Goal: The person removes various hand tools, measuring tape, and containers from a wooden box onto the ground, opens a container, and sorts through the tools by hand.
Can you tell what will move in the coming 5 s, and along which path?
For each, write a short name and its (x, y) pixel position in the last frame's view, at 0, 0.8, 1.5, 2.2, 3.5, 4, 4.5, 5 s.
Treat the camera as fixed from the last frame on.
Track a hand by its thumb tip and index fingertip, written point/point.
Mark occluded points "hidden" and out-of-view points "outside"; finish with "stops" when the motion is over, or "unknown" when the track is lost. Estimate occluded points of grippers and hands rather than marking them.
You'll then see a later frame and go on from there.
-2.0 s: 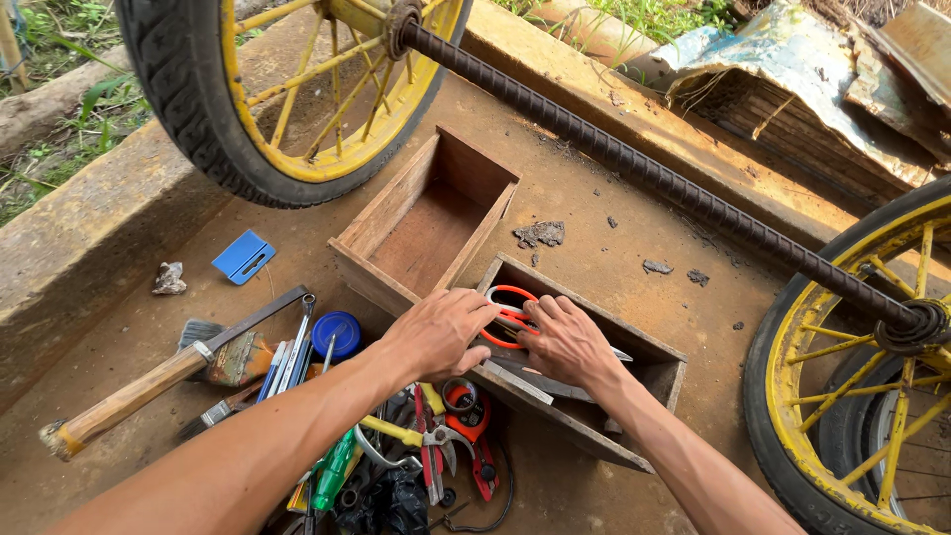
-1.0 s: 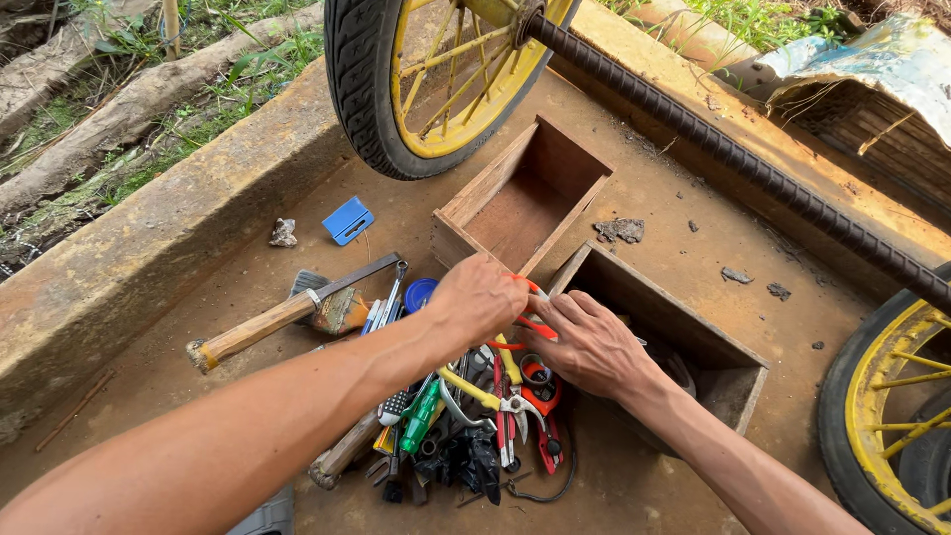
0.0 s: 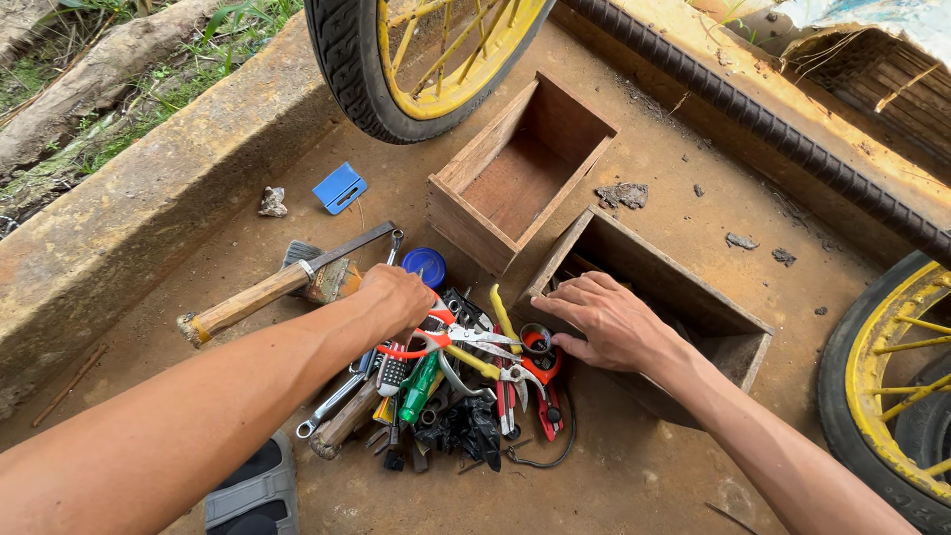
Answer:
yellow and black pliers: (607, 281) (607, 281) (606, 273) (609, 277) (624, 275) (556, 300) (517, 306) (474, 317)
left hand: (397, 341)/(402, 315) (557, 337)/(599, 284) (560, 310)/(597, 286) (556, 309)/(596, 286) (578, 279)/(584, 220) (538, 286)/(525, 285) (492, 304)/(480, 294) (447, 308)/(435, 298)
right hand: (557, 340)/(536, 299) (654, 307)/(667, 302) (633, 302)/(632, 297) (628, 296)/(627, 292) (627, 306)/(626, 280) (559, 328)/(544, 309) (533, 338)/(511, 318) (560, 349)/(529, 316)

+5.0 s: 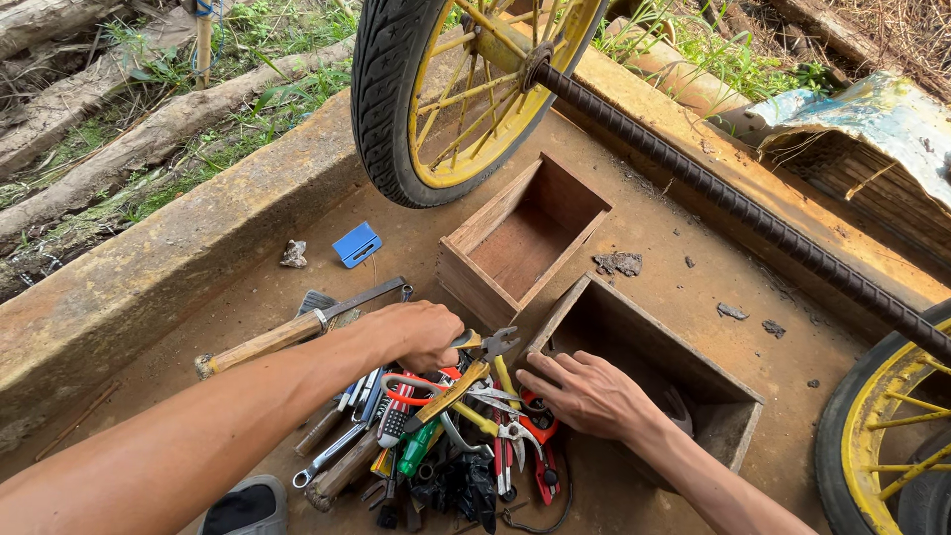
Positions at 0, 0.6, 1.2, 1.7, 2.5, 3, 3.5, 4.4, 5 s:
yellow and black pliers: (473, 364) (466, 384) (474, 384) (490, 352) stops
flat whitish strip: (596, 395) (596, 395) (596, 395) (596, 395) (596, 395) (596, 395) (596, 393) (614, 356) (573, 357)
left hand: (447, 356)/(437, 347) (431, 381)/(431, 377) (447, 367)/(448, 369) (563, 333)/(558, 321) (581, 372)/(571, 378) (582, 367)/(574, 375) (583, 368)/(576, 375) (579, 365)/(584, 363) (583, 357)/(566, 350)
right hand: (552, 401)/(524, 368) (557, 411)/(532, 373) (565, 407)/(546, 367) (608, 368)/(606, 344) (634, 412)/(629, 385) (627, 408)/(605, 379) (621, 406)/(614, 395) (637, 343)/(633, 352) (601, 338)/(592, 338)

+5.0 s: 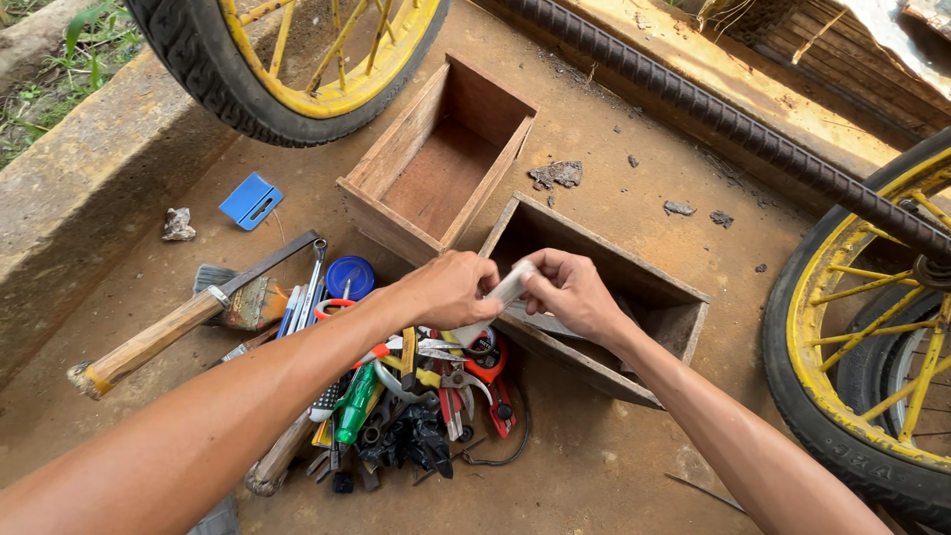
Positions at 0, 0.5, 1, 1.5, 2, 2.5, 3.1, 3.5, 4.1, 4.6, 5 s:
flat whitish strip: (495, 302) (432, 337) (442, 344) (431, 357) stops
old wooden-handled hammer: hidden hidden hidden hidden (604, 308) (563, 305) (571, 289) (523, 287) (383, 286) (334, 298) (356, 296)
left hand: (503, 302)/(487, 295) (441, 340)/(427, 337) (439, 324)/(436, 297) (486, 308)/(481, 302) (478, 305)/(474, 305) (480, 298)/(478, 302) (508, 304)/(511, 250) (482, 313)/(470, 277) (331, 309)/(311, 301) (329, 321)/(282, 321) (376, 313)/(352, 333)
right hand: (524, 275)/(516, 275) (544, 272)/(540, 266) (570, 266)/(569, 263) (573, 335)/(572, 300) (577, 318)/(571, 307) (578, 318)/(571, 291) (567, 302)/(539, 266) (525, 294)/(490, 266) (468, 319)/(437, 283) (491, 338)/(459, 303) (493, 340)/(465, 306)

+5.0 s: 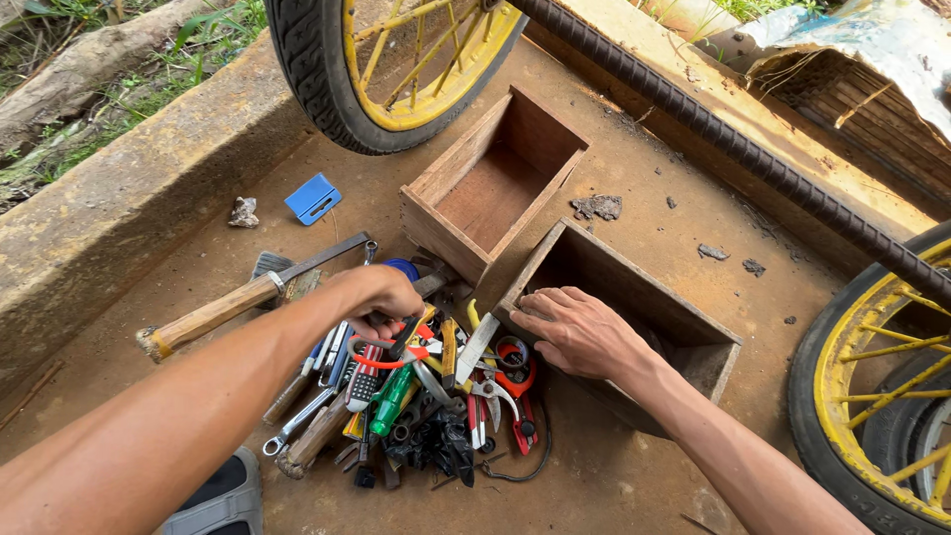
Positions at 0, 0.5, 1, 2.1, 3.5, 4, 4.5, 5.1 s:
black and orange claw hammer: (601, 335) (601, 335) (597, 333) (595, 325) (534, 295) (367, 282) (323, 312) (343, 308)
left hand: (426, 311)/(404, 326) (402, 318)/(383, 335) (556, 313)/(548, 307) (546, 315)/(535, 316) (495, 280)/(494, 276) (330, 321)/(304, 302) (316, 358)/(296, 354) (348, 356)/(314, 346)
right hand: (538, 346)/(515, 311) (594, 314)/(588, 290) (610, 346)/(609, 321) (602, 342)/(604, 320) (543, 304)/(534, 265) (420, 297)/(396, 267) (422, 306)/(395, 275) (453, 299)/(432, 271)

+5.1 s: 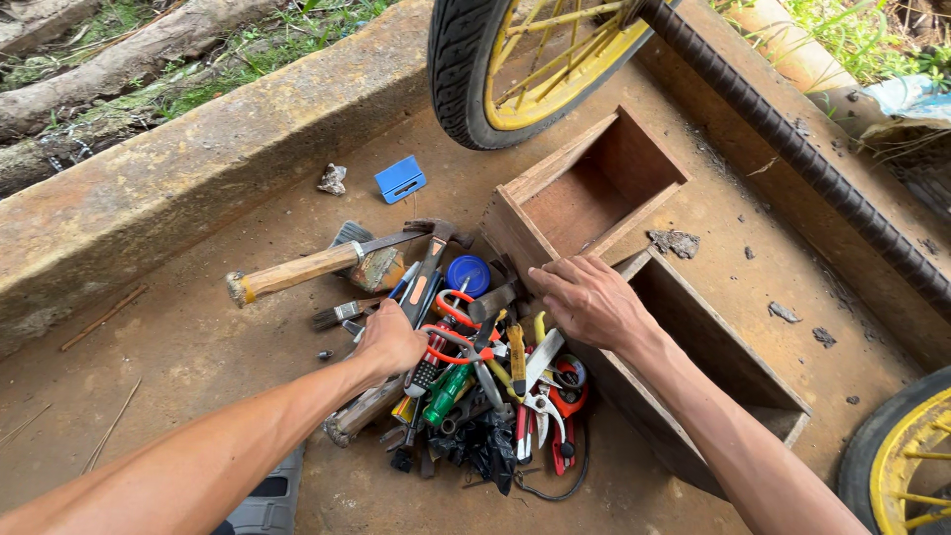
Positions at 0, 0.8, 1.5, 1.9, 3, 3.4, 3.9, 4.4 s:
short white flat bar: hidden hidden hidden hidden (856, 251) (856, 251) (856, 251) (775, 246)
black and orange claw hammer: (421, 285) (461, 256) stops
dark wooden box: (692, 369) (677, 368) (677, 361) (687, 361) (702, 298) (678, 286) stops
left hand: (425, 333)/(392, 316) (481, 278)/(490, 261) (651, 282)/(652, 267) (687, 290)/(704, 268) (666, 248)/(657, 249) (633, 252)/(625, 255) (631, 251)/(637, 241) (626, 242)/(627, 244)
right hand: (549, 302)/(534, 270) (692, 310)/(698, 302) (738, 352)/(754, 346) (654, 396)/(667, 360) (768, 347)/(755, 334) (742, 345)/(719, 319) (736, 331)/(719, 314) (721, 296)/(709, 277)

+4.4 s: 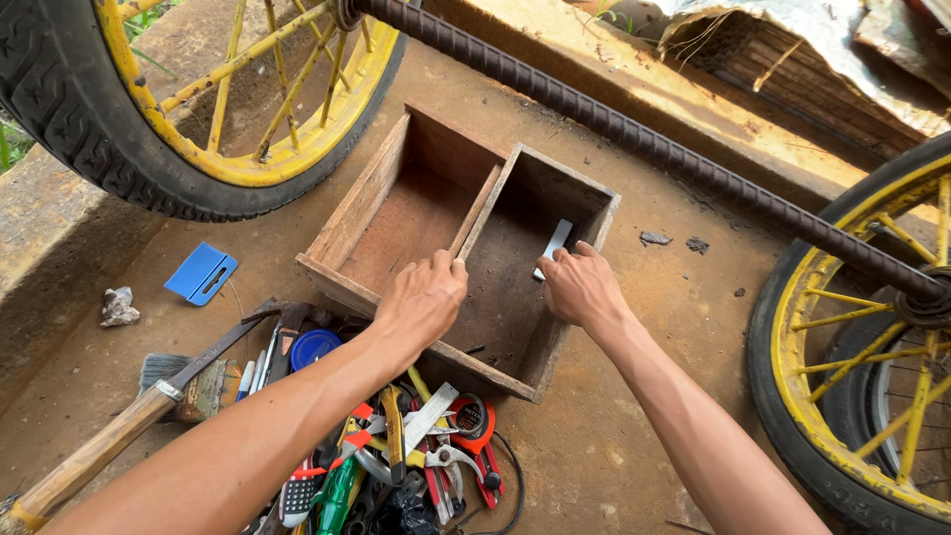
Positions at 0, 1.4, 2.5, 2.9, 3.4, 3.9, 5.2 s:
short white flat bar: (553, 248) (541, 250) (405, 388) stops
long wooden-handled chisel: (149, 409) (149, 409) (149, 409) (149, 409) (149, 409) (144, 405) (221, 327)
left hand: (435, 275)/(441, 272) (431, 297)/(432, 279) (370, 390)/(355, 364) (224, 399)/(215, 364) (72, 447)/(72, 411) (76, 465)/(43, 420) (133, 386)/(147, 359)
right hand: (561, 276)/(547, 258) (576, 205)/(559, 195) (460, 362)/(455, 350) (399, 347)/(386, 322) (195, 382)/(187, 351) (128, 425)/(125, 378) (166, 372)/(155, 322)

